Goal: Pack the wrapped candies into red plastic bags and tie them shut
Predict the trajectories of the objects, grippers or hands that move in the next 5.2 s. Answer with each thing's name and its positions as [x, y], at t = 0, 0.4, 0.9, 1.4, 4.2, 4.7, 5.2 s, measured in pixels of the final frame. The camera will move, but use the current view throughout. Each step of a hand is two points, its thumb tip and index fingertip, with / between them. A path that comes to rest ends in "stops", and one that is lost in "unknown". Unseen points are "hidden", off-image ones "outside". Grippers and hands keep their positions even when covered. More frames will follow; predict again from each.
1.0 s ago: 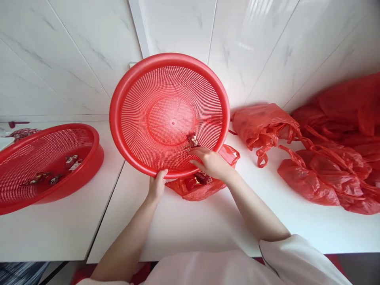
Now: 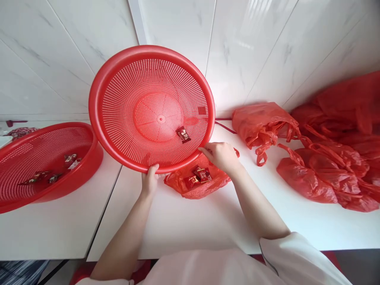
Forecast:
red plastic colander: [152, 109] [191, 115] [165, 114] [149, 113] [40, 183] [34, 171] [34, 171]
red plastic colander: [46, 165] [46, 165] [46, 165] [46, 165] hidden [163, 131] [163, 131]
dark red wrapped candy: [183, 135] [200, 145] [205, 157] hidden hidden hidden hidden
left hand: [158, 164]/[155, 154] [172, 171]/[170, 163] [162, 165]/[159, 156] [151, 161]/[153, 156] unknown
right hand: [202, 150]/[207, 157] [198, 148]/[204, 142] [198, 162]/[198, 163] [211, 149]/[207, 138] [99, 191]/[95, 180] [99, 201]/[93, 181] [223, 156]/[222, 144]

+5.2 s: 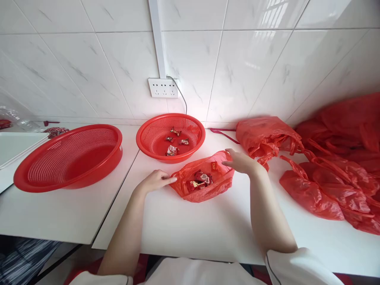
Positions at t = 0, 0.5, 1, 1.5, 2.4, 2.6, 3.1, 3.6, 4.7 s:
red plastic bag: [202, 178] [216, 162] [217, 177] [206, 171] [201, 170] [199, 175] [193, 164] [194, 165] [217, 170]
left hand: [175, 180]/[163, 185] [149, 134]/[152, 141] [218, 192]/[217, 171] [204, 157]/[195, 171] [200, 175]/[196, 185] [194, 171]/[202, 174] [176, 147]/[180, 145] [172, 152]/[176, 139] [182, 151]/[186, 154]
right hand: [223, 161]/[224, 150] [265, 133]/[268, 124] [218, 175]/[208, 174] [213, 160]/[202, 153] [210, 160]/[199, 154] [201, 159]/[190, 154] [215, 152]/[216, 152] [220, 145]/[218, 147] [238, 145]/[238, 149]

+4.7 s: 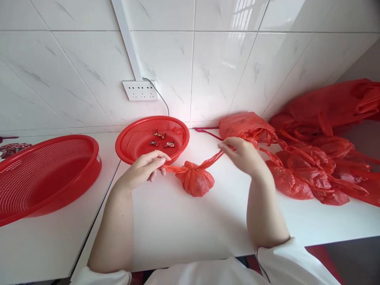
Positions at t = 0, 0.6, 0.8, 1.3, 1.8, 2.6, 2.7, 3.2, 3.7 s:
red plastic bag: [195, 179] [241, 165] [309, 135] [332, 149] stops
red plastic bag: hidden hidden hidden hidden hidden [177, 194] [181, 192] [184, 167] [192, 161]
crumpled red plastic bag: hidden hidden hidden hidden hidden [236, 115] [217, 109] [200, 130] [200, 130]
red bag stuffed with spare bags: [245, 128] [245, 128] [245, 128] [245, 128] [238, 133] [213, 142] [213, 142] [226, 138] [235, 138]
left hand: [164, 159]/[169, 161] [168, 165]/[169, 160] [168, 164]/[169, 160] [165, 165]/[168, 161] [163, 166]/[166, 160] [182, 194]/[182, 187] [188, 181]/[184, 183] [180, 156]/[183, 154] [169, 151]/[171, 149]
right hand: [219, 146]/[220, 149] [241, 167]/[231, 162] [325, 144]/[321, 131] [314, 142]/[333, 135] [228, 136]/[229, 143] [238, 130]/[251, 113] [223, 137]/[225, 124] [208, 148]/[206, 139] [214, 139]/[211, 138]

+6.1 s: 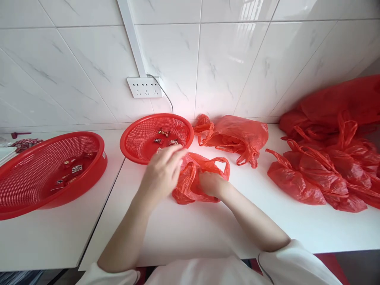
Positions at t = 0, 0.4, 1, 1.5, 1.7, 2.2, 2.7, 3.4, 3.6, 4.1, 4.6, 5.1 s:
red plastic colander: [157, 139] [157, 139] [157, 139] [157, 139] [157, 139] [157, 139] [157, 140] [180, 125] [190, 126] [178, 124] [159, 118] [160, 119]
red plastic bag: [196, 179] [191, 186] [189, 195] [183, 183] [185, 181] [193, 188] stops
shiny red wrapped candy: hidden hidden hidden hidden hidden hidden hidden [192, 148] [193, 150] [191, 152] [193, 154] [192, 181]
left hand: [181, 162]/[188, 152] [179, 197]/[174, 198] [179, 188]/[183, 187] [178, 185]/[181, 178] [178, 193]/[182, 173] [171, 183]/[175, 179] [153, 161]/[157, 160] [176, 176]/[178, 169] [180, 179]/[182, 172] [174, 174]/[175, 165] [164, 170]/[162, 160] [168, 171]/[165, 161]
right hand: [194, 182]/[195, 186] [202, 175]/[201, 175] [198, 185]/[199, 189] [193, 177]/[187, 179] [199, 187]/[189, 176] [193, 194]/[180, 191] [188, 196]/[181, 196] [197, 158]/[193, 153] [199, 158]/[197, 155] [200, 149]/[197, 146] [195, 160]/[194, 156] [201, 167]/[191, 165]

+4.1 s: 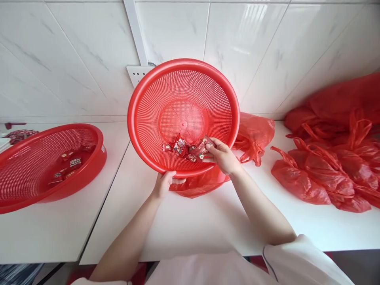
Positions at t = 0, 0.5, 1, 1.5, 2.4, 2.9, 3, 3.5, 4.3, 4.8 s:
red plastic colander: [183, 118] [163, 110] [164, 112] [185, 121] [159, 112] [174, 114] [187, 116] [207, 122] [185, 118] [181, 114]
shiny red wrapped candy: [201, 148] [204, 150] [202, 182] stops
small dark wrapped candy: [191, 157] [191, 157] [191, 157] [193, 165] [203, 173] hidden hidden hidden hidden hidden
red and white candy packet: [180, 146] [180, 146] [180, 146] [180, 146] [180, 146] [180, 146] [180, 146] [185, 160] [186, 170] [185, 165]
left hand: [177, 171]/[178, 161] [167, 166]/[165, 156] [171, 167]/[168, 157] [180, 172]/[182, 163] [168, 164]/[166, 155] [176, 169]/[177, 162] [180, 173]/[183, 167] [187, 178]/[188, 169] [180, 172]/[183, 164] [177, 168]/[179, 159]
right hand: [206, 145]/[202, 142] [201, 157]/[199, 152] [207, 164]/[196, 162] [193, 180]/[187, 167] [207, 173]/[194, 172] [204, 158]/[196, 154] [201, 157]/[196, 148] [191, 161]/[192, 150] [190, 177]/[183, 163] [191, 175]/[187, 176]

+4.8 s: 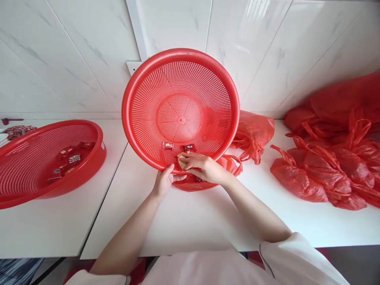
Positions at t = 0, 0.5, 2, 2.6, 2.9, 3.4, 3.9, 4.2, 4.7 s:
red plastic colander: [180, 111] [183, 113] [194, 118] [191, 117] [191, 115] [181, 114] [186, 116] [188, 117] [180, 115]
red and white candy packet: [183, 161] [185, 166] [193, 157] [188, 159] [186, 162] [186, 149] [201, 134] [200, 136] [198, 143]
right hand: [189, 172]/[186, 173] [192, 174]/[179, 161] [197, 157]/[199, 154] [192, 161]/[192, 166] [193, 178]/[187, 159] [198, 153]/[196, 155] [212, 137]/[209, 140] [206, 145]/[203, 139] [206, 154]/[200, 148]

